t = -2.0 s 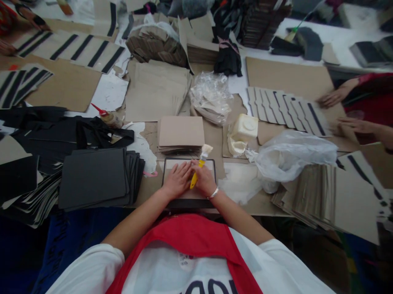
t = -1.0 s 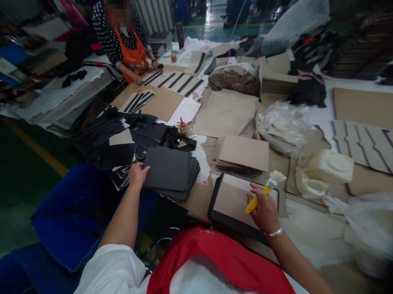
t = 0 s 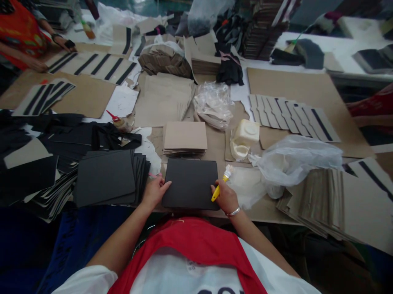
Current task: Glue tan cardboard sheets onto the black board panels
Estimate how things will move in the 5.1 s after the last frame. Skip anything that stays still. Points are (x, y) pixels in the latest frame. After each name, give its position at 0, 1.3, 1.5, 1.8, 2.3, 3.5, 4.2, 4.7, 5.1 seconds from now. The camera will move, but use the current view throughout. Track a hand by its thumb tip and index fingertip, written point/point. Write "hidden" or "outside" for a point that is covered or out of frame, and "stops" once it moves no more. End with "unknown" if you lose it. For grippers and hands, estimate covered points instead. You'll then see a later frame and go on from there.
yellow-handled glue brush: (221, 184) (212, 120) (216, 133) (230, 136) (207, 139) (223, 176) stops
black board panel: (190, 183) (192, 203) stops
tan cardboard sheet: (185, 135) (185, 135) (185, 135) (187, 135) (163, 109) (191, 179) stops
left hand: (170, 182)/(164, 187) (196, 151)/(193, 146) (195, 148)/(194, 140) (194, 148)/(192, 143) (157, 127)/(154, 127) (167, 190)/(162, 201) stops
right hand: (212, 186)/(215, 184) (207, 118)/(206, 123) (213, 129)/(212, 135) (226, 132)/(224, 132) (198, 139)/(200, 138) (215, 179)/(216, 177) stops

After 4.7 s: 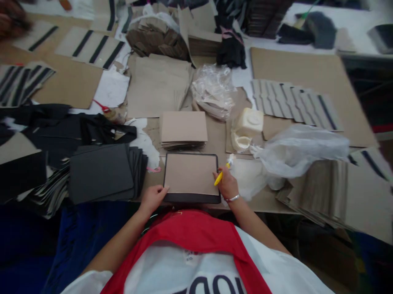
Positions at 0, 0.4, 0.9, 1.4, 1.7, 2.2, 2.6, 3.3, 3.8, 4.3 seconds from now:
yellow-handled glue brush: (222, 173) (223, 171) (231, 161) (208, 160) (244, 167) (234, 186) (241, 181) (222, 159) (218, 154) (218, 156)
white translucent strip: hidden hidden hidden hidden hidden (230, 191) (238, 199) (193, 165) (189, 159) (192, 160)
left hand: (169, 187)/(163, 198) (167, 187)/(162, 198) (171, 188)/(178, 180) (175, 191)/(183, 184) (173, 191)/(183, 185) (179, 191)/(183, 185) (211, 192)/(214, 175) (177, 162)/(175, 167) (172, 157)/(170, 162) (185, 167)/(184, 156)
right hand: (215, 173)/(218, 171) (214, 173)/(218, 170) (223, 161)/(222, 154) (204, 157)/(204, 159) (243, 164)/(239, 163) (231, 187)/(229, 184) (232, 187)/(232, 181) (213, 162)/(216, 157) (208, 157)/(213, 152) (206, 162)/(205, 156)

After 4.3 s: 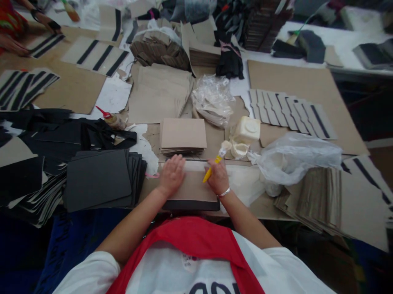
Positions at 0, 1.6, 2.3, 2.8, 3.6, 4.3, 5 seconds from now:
yellow-handled glue brush: (216, 163) hidden (227, 181) (225, 181) (188, 164) (234, 148) (194, 115)
black board panel: (98, 180) (109, 186) (190, 185) stops
left hand: (183, 173)/(183, 163) (71, 187)/(64, 180) (170, 181)/(167, 177) (170, 183)/(168, 173) (195, 215)/(197, 199) (197, 177)/(197, 171) (193, 149)/(191, 145)

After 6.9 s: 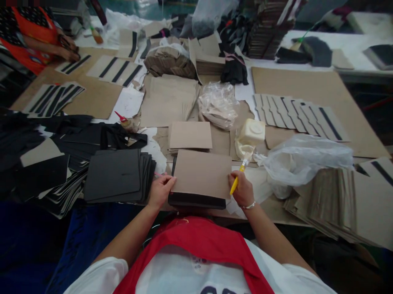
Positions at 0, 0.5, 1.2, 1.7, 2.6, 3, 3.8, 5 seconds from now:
yellow-handled glue brush: (238, 177) (230, 177) (227, 176) (227, 175) (205, 168) (219, 162) (268, 180) (233, 185)
tan cardboard sheet: (201, 173) (197, 179) stops
left hand: (175, 178)/(175, 181) (175, 184)/(171, 190) (175, 184)/(172, 190) (175, 184)/(172, 190) (197, 180)/(196, 167) (193, 188)/(198, 183) (195, 190)/(199, 185) (209, 178)/(208, 176)
right hand: (230, 177)/(230, 176) (221, 179)/(222, 177) (221, 179)/(220, 178) (221, 178)/(221, 177) (200, 175)/(197, 171) (217, 159)/(213, 159) (267, 179)/(260, 172) (222, 193)/(225, 185)

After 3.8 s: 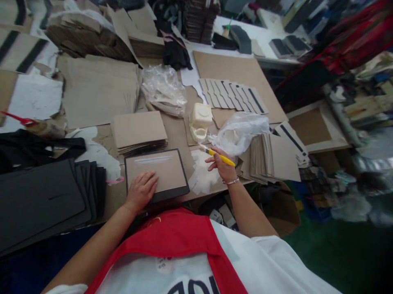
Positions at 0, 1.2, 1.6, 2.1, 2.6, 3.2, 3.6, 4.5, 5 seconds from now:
yellow-handled glue brush: (217, 155) (190, 168) (183, 151) (179, 146) (180, 145) (161, 159) (208, 144) (204, 127) (204, 127)
white translucent strip: hidden (164, 174) (156, 164) (153, 157) (152, 158) (156, 158) (156, 158) (156, 158) hidden
left hand: (156, 185)/(159, 178) (163, 168)/(164, 166) (137, 164)/(139, 166) (133, 160)/(130, 167) (135, 160)/(130, 168) (157, 171)/(154, 158) (134, 177)/(125, 163) (152, 170)/(145, 156) unknown
right hand: (214, 154)/(210, 150) (181, 178)/(183, 170) (176, 157)/(178, 152) (170, 151)/(173, 147) (171, 152)/(174, 146) (160, 167)/(155, 164) (203, 145)/(203, 140) (182, 145)/(184, 136) (178, 164)/(179, 164)

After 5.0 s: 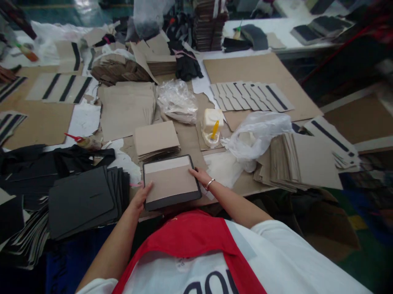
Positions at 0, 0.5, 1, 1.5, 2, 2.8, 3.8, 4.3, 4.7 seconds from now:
stack of glued black panels: (171, 183) (170, 182) (169, 185) (168, 185) (161, 180) (160, 186) stops
right hand: (189, 169)/(191, 169) (186, 168)/(185, 173) (184, 173)/(185, 176) (182, 174)/(183, 177) (184, 190)/(187, 162) (186, 200)/(186, 168) (190, 202)/(191, 196) (191, 200)/(193, 194) (188, 199)/(192, 191)

